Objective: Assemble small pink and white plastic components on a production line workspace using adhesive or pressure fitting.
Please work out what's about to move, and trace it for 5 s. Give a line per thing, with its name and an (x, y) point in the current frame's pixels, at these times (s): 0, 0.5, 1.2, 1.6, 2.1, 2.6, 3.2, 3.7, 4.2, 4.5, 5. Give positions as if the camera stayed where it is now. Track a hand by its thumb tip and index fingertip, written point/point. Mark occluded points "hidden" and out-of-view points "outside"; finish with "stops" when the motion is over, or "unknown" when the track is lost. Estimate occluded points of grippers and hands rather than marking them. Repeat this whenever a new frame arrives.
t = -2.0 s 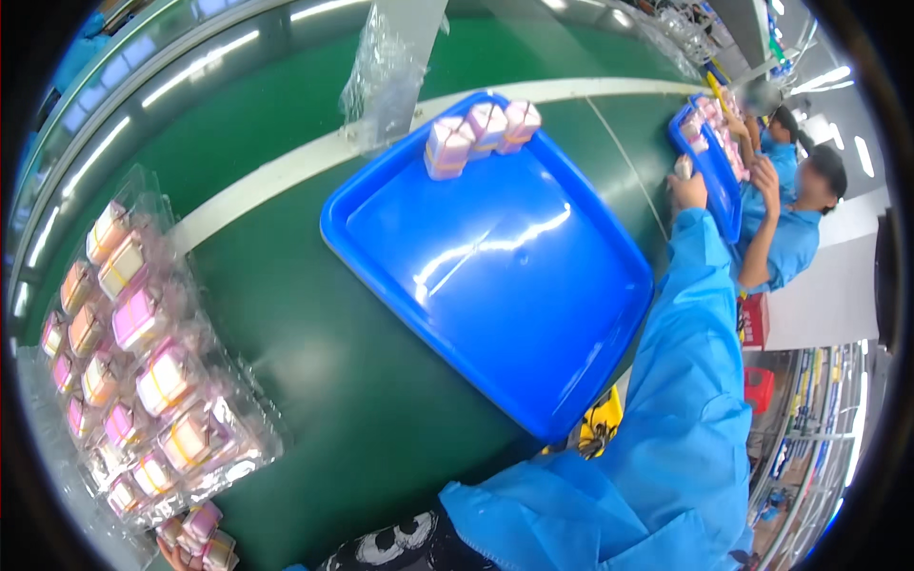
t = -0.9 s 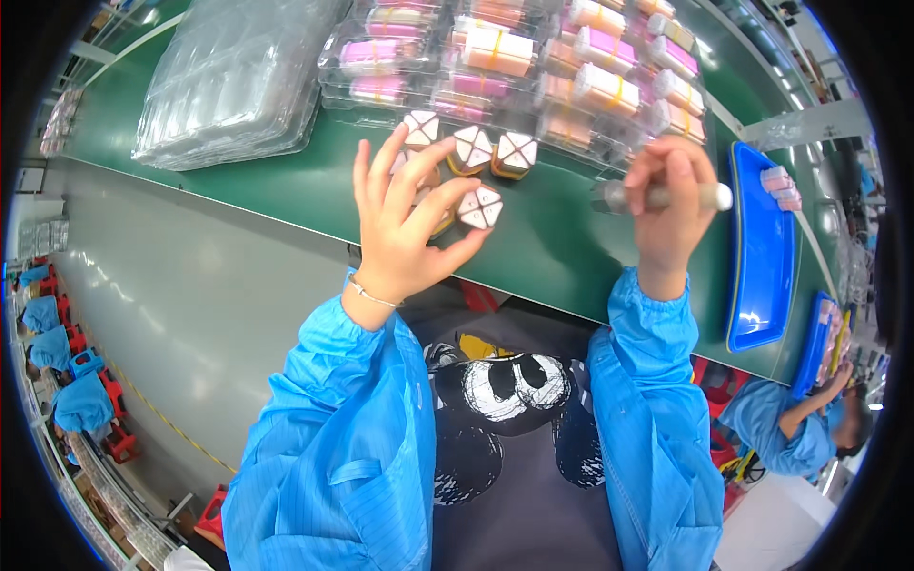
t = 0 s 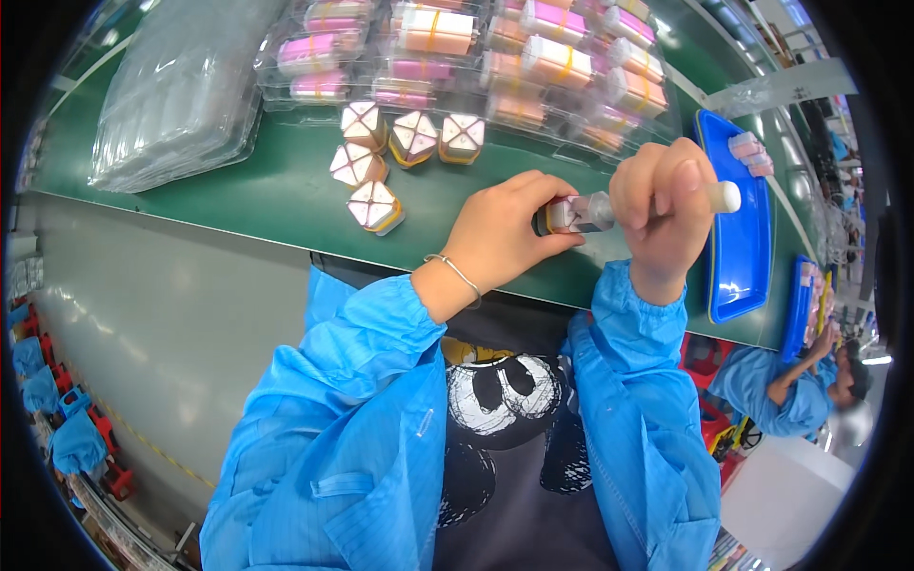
white-handled pressing tool: (654, 206) (645, 211) (643, 201) (646, 199) (689, 211) (617, 223) (658, 251) (699, 275) (706, 240) (706, 248) (654, 243)
rubber-banded bundle of pink and white parts: (557, 217) (558, 218) (558, 222) (562, 220) (571, 216) (542, 213) (602, 218) (656, 228) (678, 228) stops
rubber-banded bundle of pink and white parts: (460, 137) (460, 137) (460, 137) (460, 137) (460, 137) (460, 137) (460, 137) (463, 136) (557, 214) (575, 233) (567, 239)
left hand: (573, 240)/(567, 197) (577, 243)/(572, 198) (586, 239)/(581, 199) (585, 237)/(584, 196) (585, 248)/(583, 185) (480, 166)/(546, 154) (528, 216)/(526, 173) (457, 159)/(463, 112) (547, 230)/(560, 181) (579, 262)/(578, 215) (581, 266)/(586, 226)
right hand: (687, 165)/(663, 203) (666, 188)/(651, 222) (643, 162)/(641, 206) (639, 159)/(638, 204) (741, 183)/(709, 208) (587, 175)/(571, 182) (624, 238)/(628, 194) (672, 259)/(674, 251) (693, 228)/(697, 200) (761, 225)/(736, 177) (664, 229)/(624, 201)

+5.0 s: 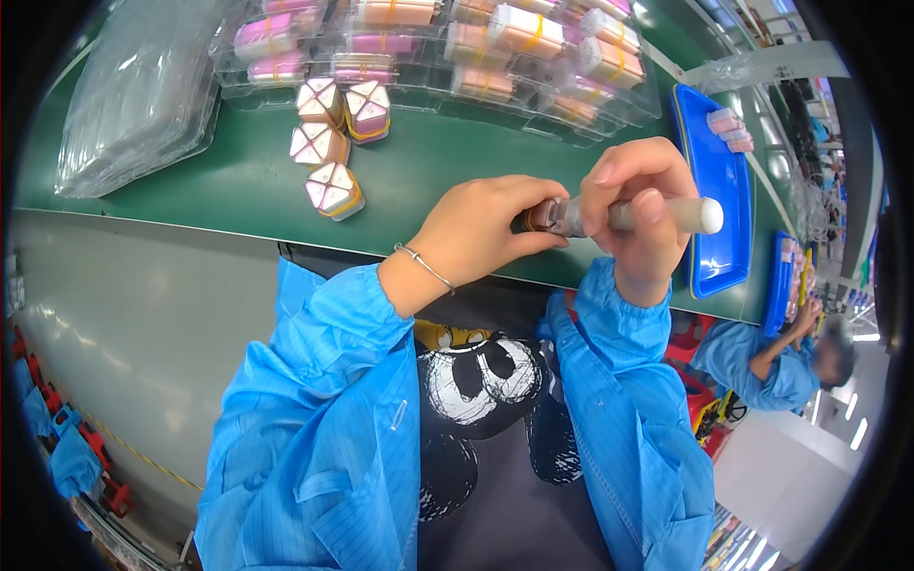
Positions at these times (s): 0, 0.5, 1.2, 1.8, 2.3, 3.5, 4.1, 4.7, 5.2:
white-handled pressing tool: (636, 216) (636, 208) (637, 205) (611, 222) (585, 206) (625, 235) (623, 233) (737, 312) (751, 282)
rubber-banded bundle of pink and white parts: (540, 216) (539, 218) (540, 215) (518, 205) (517, 214) (570, 200) (565, 203) (760, 285) (770, 267)
left hand: (556, 242)/(559, 201) (562, 238)/(567, 200) (561, 240)/(564, 195) (445, 143)/(526, 134) (436, 161)/(526, 130) (540, 232)/(547, 166) (529, 219)/(534, 175) (502, 233)/(505, 225) (492, 244)/(477, 238)
right hand: (647, 200)/(601, 171) (630, 177)/(610, 178) (639, 173)/(620, 185) (595, 164)/(567, 172) (535, 170)/(529, 173) (587, 217)/(592, 164) (587, 222)/(582, 175) (767, 286)/(758, 289) (769, 268)/(765, 266)

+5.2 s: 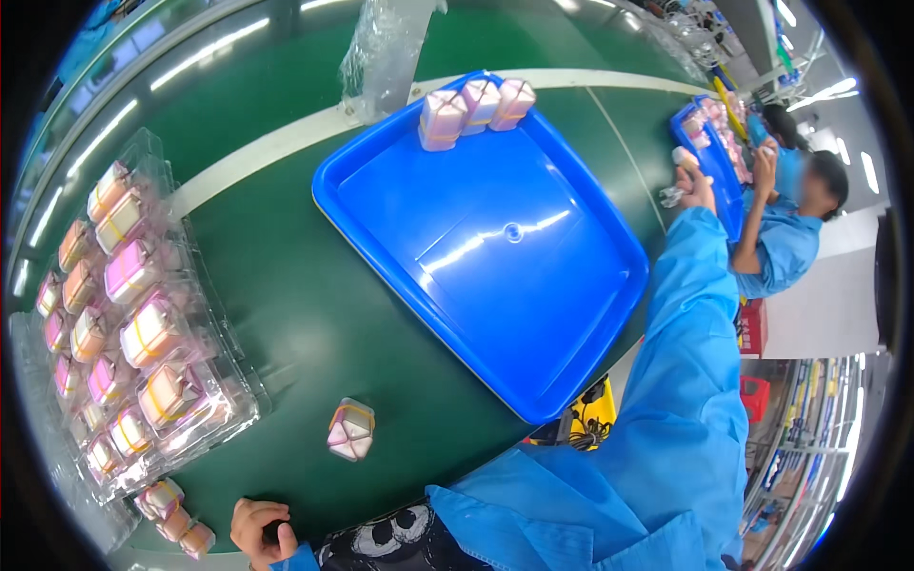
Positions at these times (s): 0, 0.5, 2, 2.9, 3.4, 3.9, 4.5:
white-handled pressing tool: (674, 193) (691, 191) (198, 505) outside (214, 570) (221, 565) (271, 505)
rubber-banded bundle of pink and white parts: (197, 540) (197, 540) (246, 496) (255, 502) (250, 511) (254, 511) (241, 514)
left hand: (285, 522)/(280, 515) (290, 521)/(284, 520) (267, 505)/(233, 485) (271, 507)/(239, 489) (270, 518)/(232, 494) (270, 517)/(240, 493) (232, 522)/(225, 478)
right hand: (684, 161)/(678, 160) (728, 156)/(720, 154) (142, 480)/(119, 470) outside/(201, 563) (196, 565)/(206, 548) (201, 557)/(211, 546) (220, 477)/(222, 466)

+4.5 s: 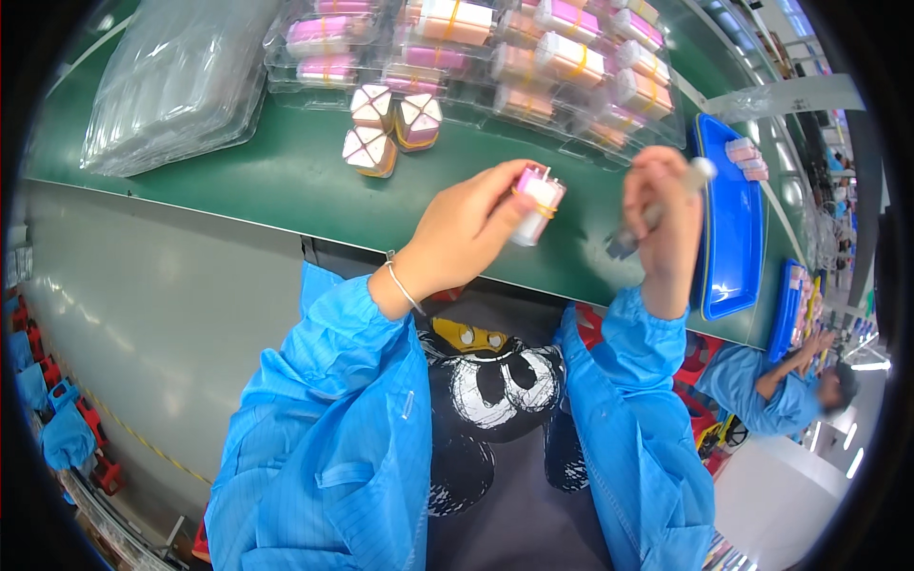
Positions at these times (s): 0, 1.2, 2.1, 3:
white-handled pressing tool: (661, 207) (623, 239) (683, 249) (645, 208)
rubber-banded bundle of pink and white parts: (534, 206) (557, 199) (636, 203) hidden
rubber-banded bundle of pink and white parts: (368, 150) (368, 150) (372, 150) (548, 219)
left hand: (531, 201)/(536, 171) (529, 233)/(516, 150) (393, 171)/(353, 128) (552, 246)/(559, 197)
right hand: (662, 160)/(640, 158) (573, 227)/(579, 181) (654, 234)/(659, 200) (656, 176)/(624, 130)

